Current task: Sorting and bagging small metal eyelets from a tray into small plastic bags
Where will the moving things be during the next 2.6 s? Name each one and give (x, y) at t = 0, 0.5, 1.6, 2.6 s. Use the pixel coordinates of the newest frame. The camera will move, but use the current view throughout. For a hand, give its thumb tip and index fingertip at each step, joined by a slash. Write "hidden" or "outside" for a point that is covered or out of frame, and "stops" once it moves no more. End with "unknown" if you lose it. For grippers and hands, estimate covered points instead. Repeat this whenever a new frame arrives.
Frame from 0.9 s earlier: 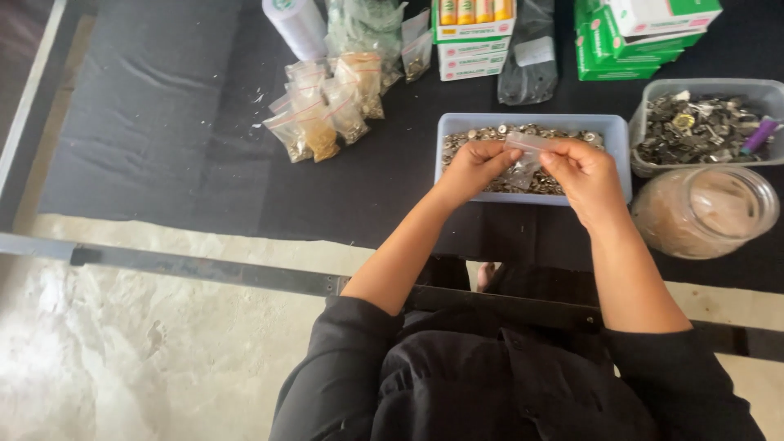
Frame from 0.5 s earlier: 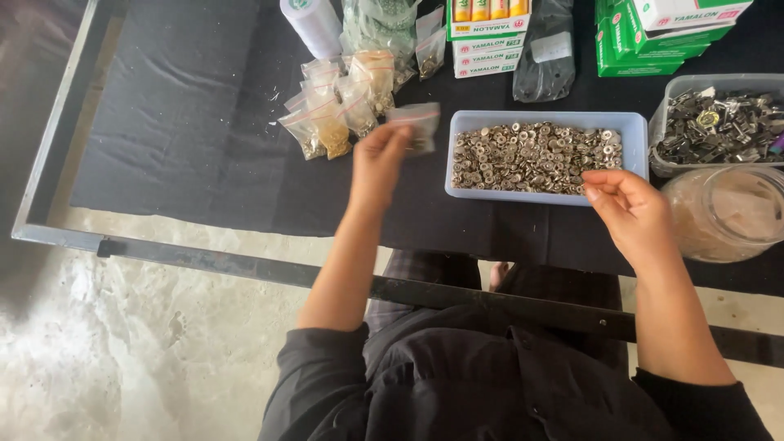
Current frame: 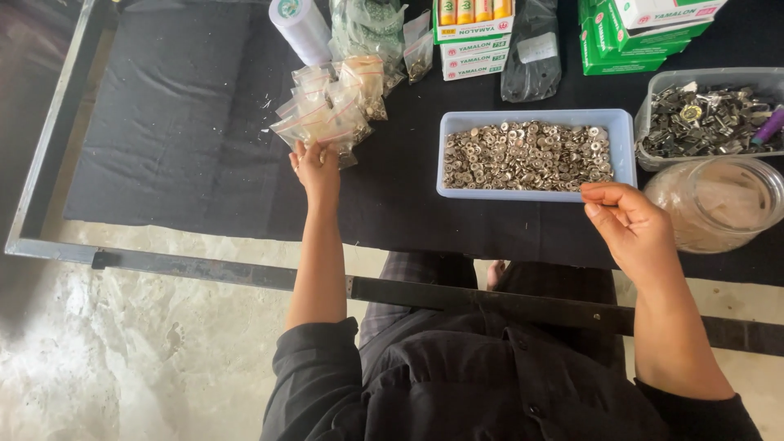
empty clear zip bag: hidden hidden (751, 174) (547, 179)
left hand: (331, 148)/(333, 143) (335, 159)/(304, 139) (491, 163)/(488, 127) (508, 162)/(524, 167)
right hand: (590, 208)/(586, 197) (728, 206)/(718, 195) (772, 178)/(780, 174) (560, 198)/(543, 208)

